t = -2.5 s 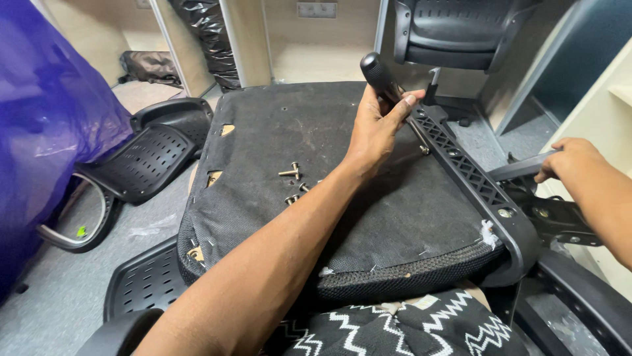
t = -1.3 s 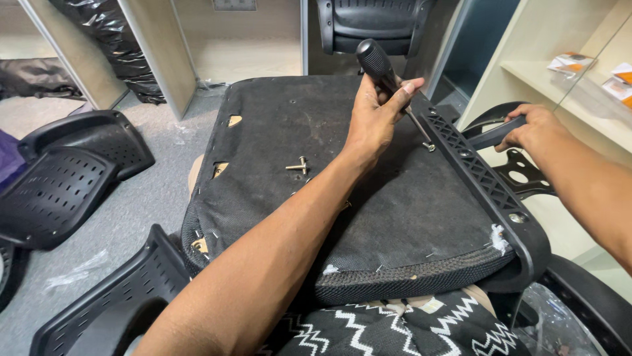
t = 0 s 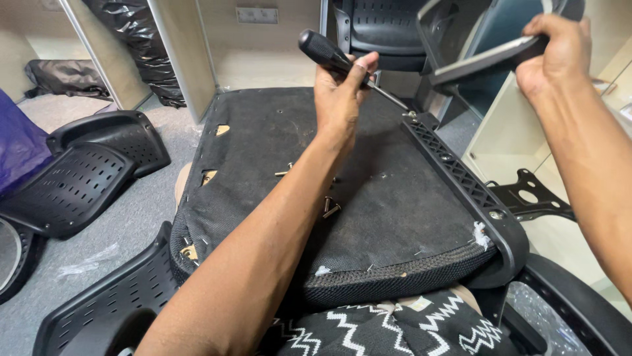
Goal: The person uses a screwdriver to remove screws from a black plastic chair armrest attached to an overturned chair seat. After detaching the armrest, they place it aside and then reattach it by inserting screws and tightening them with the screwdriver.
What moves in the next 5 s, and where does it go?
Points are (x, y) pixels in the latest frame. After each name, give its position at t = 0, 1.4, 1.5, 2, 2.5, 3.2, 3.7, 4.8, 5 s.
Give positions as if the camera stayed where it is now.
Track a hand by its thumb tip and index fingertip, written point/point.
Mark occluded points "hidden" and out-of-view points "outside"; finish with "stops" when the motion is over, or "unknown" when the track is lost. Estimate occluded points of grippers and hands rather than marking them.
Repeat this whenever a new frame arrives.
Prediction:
black-handled screwdriver: (352, 72) (78, 124) (15, 109) outside outside (22, 41) (98, 68) (12, 141) (23, 187)
black plastic loop armrest with silver trim: (494, 35) (199, 46) (159, 40) (6, 63) (68, 60) (183, 50) (218, 49) (200, 83) (190, 87)
metal screw: (412, 114) (179, 192) (155, 186) outside (70, 156) (168, 135) (185, 146) hidden hidden
left hand: (365, 60)/(353, 57) (61, 60)/(71, 76) (9, 44)/(23, 55) outside outside outside (58, 18)/(73, 24) outside outside
right hand: (533, 28)/(561, 9) (325, 88)/(309, 55) (308, 89)/(288, 61) (202, 152)/(179, 169) (231, 140)/(214, 147) (303, 114)/(278, 123) (323, 115)/(303, 118) (303, 127)/(282, 129) (302, 127)/(280, 131)

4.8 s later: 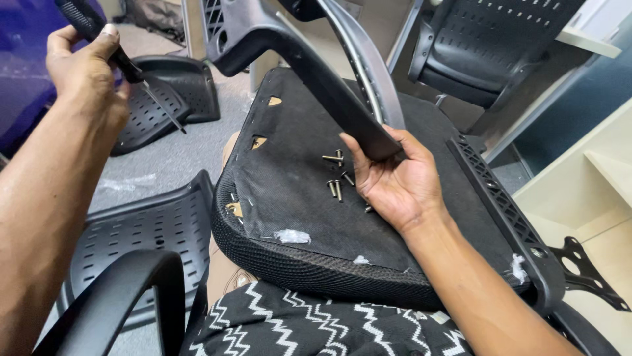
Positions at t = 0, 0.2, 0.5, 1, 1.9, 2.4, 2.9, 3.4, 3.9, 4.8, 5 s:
black-handled screwdriver: (123, 62) (115, 105) (126, 180) (137, 261) (134, 277) hidden hidden hidden hidden hidden hidden
black plastic loop armrest with silver trim: (311, 59) (301, 60) (289, 67) (269, 72) (252, 77) (233, 77) (223, 81) (226, 82) (225, 83) (229, 82) (234, 80)
left hand: (113, 37)/(89, 32) (105, 83)/(80, 81) (123, 175)/(103, 172) (137, 255)/(118, 256) (133, 280)/(112, 279) (130, 305)/(115, 310) (149, 313)/(134, 315) (153, 314)/(139, 315) (155, 314)/(143, 316) (154, 313)/(144, 315) (147, 311)/(137, 312)
right hand: (388, 127)/(366, 123) (387, 127)/(365, 124) (379, 124)/(358, 124) (370, 123)/(346, 127) (354, 111)/(335, 115) (341, 102)/(326, 107) (330, 97)/(314, 104) (329, 98)/(313, 103) (329, 98)/(315, 103) (332, 100)/(317, 107) (336, 101)/(320, 109)

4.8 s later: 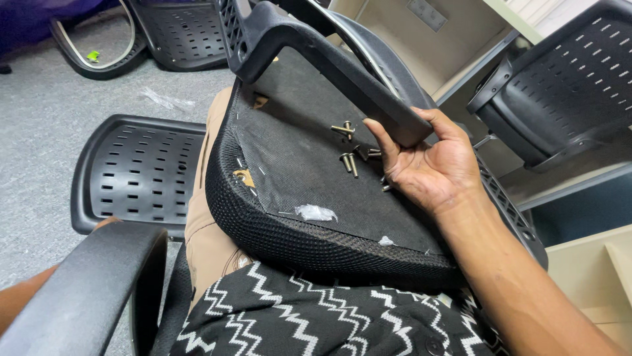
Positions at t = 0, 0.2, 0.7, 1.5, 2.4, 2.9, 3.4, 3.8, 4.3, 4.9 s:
black-handled screwdriver: hidden hidden (143, 197) (147, 99) (214, 25) (296, 80) (319, 112) (344, 130) (365, 154) (393, 168)
black plastic loop armrest with silver trim: (324, 47) (329, 47) (334, 46) (346, 39) (400, 26) (434, 37) (449, 54) (437, 78) (416, 75) (416, 48)
metal screw: hidden hidden (178, 201) (194, 103) (267, 37) (336, 96) (363, 120) (374, 125) (389, 132) hidden
left hand: (147, 237)/(137, 235) (142, 232)/(132, 230) (138, 202)/(127, 204) (131, 105)/(114, 88) (175, 24)/(160, 0) (249, 73)/(243, 54) (267, 98)/(263, 89) (311, 139)/(306, 110) (325, 172)/(326, 121) (350, 26)/(323, 45)
right hand: (418, 106)/(398, 106) (420, 108)/(399, 109) (423, 114)/(399, 110) (428, 116)/(402, 112) (466, 117)/(437, 111) (490, 132)/(466, 121) (503, 144)/(474, 132) (492, 158)/(468, 145) (481, 166)/(465, 161) (488, 146)/(460, 129)

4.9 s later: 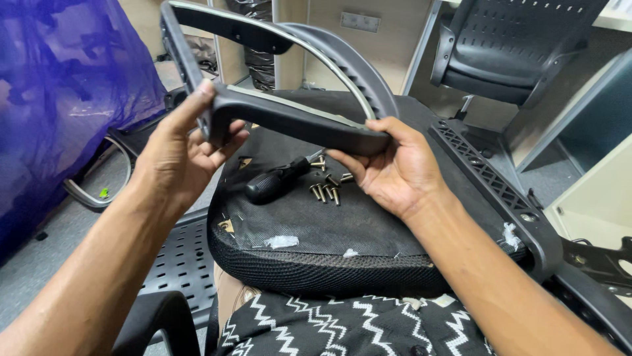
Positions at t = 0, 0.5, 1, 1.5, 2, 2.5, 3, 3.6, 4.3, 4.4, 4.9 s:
black plastic loop armrest with silver trim: (276, 79) (225, 75) (205, 75) (220, 95) (199, 102) (188, 142) (216, 145) (225, 158) (208, 128) (200, 118) (183, 122)
left hand: (208, 92)/(218, 107) (145, 66)/(170, 89) (116, 62)/(141, 63) (168, 89)/(176, 95) (153, 84)/(154, 125) (167, 80)/(162, 102) (239, 96)/(238, 104) (271, 137)/(254, 129) (221, 129)/(214, 116) (210, 121)/(205, 106) (185, 119)/(188, 94)
right hand: (374, 121)/(353, 117) (335, 97)/(314, 102) (336, 87)/(321, 104) (378, 84)/(358, 103) (382, 71)/(340, 102) (377, 78)/(348, 100) (376, 83)/(352, 101) (378, 87)/(354, 102) (373, 90)/(352, 105) stops

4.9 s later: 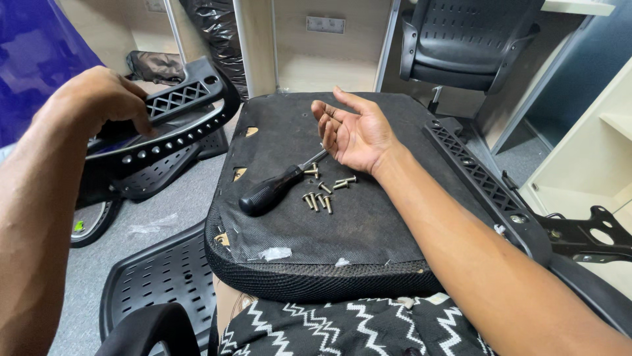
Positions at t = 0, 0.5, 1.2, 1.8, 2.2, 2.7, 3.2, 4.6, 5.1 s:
black plastic loop armrest with silver trim: (148, 138) (155, 157) (188, 169) (196, 202) (195, 202) (196, 208) (204, 209) (218, 191) (241, 183)
left hand: (149, 135)/(150, 109) (188, 123)/(167, 116) (222, 133)/(198, 137) (242, 162)/(223, 171) (243, 162)/(219, 171) (246, 167)/(214, 167) (255, 169)/(235, 172) (267, 165)/(235, 159) (279, 155)/(275, 165)
right hand: (337, 87)/(320, 106) (336, 89)/(318, 105) (335, 92)/(320, 107) (335, 92)/(322, 106) (336, 93)/(322, 105) (335, 93)/(322, 108) (331, 97)/(319, 109) (358, 99)/(357, 105) (359, 127)/(359, 131)

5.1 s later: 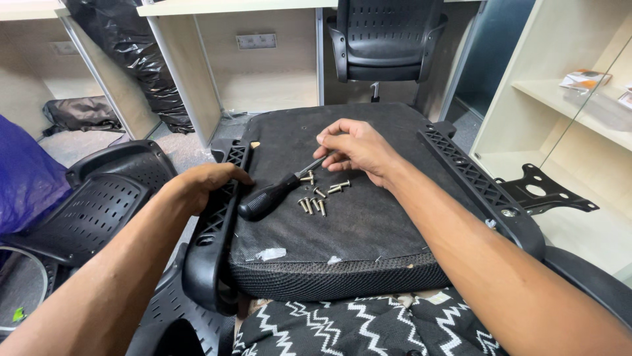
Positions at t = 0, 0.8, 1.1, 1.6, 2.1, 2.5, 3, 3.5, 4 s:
black plastic loop armrest with silver trim: (214, 216) (207, 216) (209, 219) (219, 217) (224, 214) (220, 214) (226, 209) (225, 208) (220, 215)
left hand: (248, 180)/(246, 190) (248, 188)/(244, 204) (247, 191)/(241, 206) (251, 181)/(227, 156) (258, 180)/(234, 152) (254, 182)/(228, 155) (256, 172)/(248, 162) (250, 190)/(254, 212) (246, 190)/(254, 206)
right hand: (321, 138)/(321, 141) (339, 168)/(340, 166) (324, 178)/(330, 174) (320, 180)/(328, 176) (323, 182)/(330, 176) (324, 183)/(329, 176) (325, 185)/(332, 177) (327, 184)/(333, 175) (330, 173)/(330, 173)

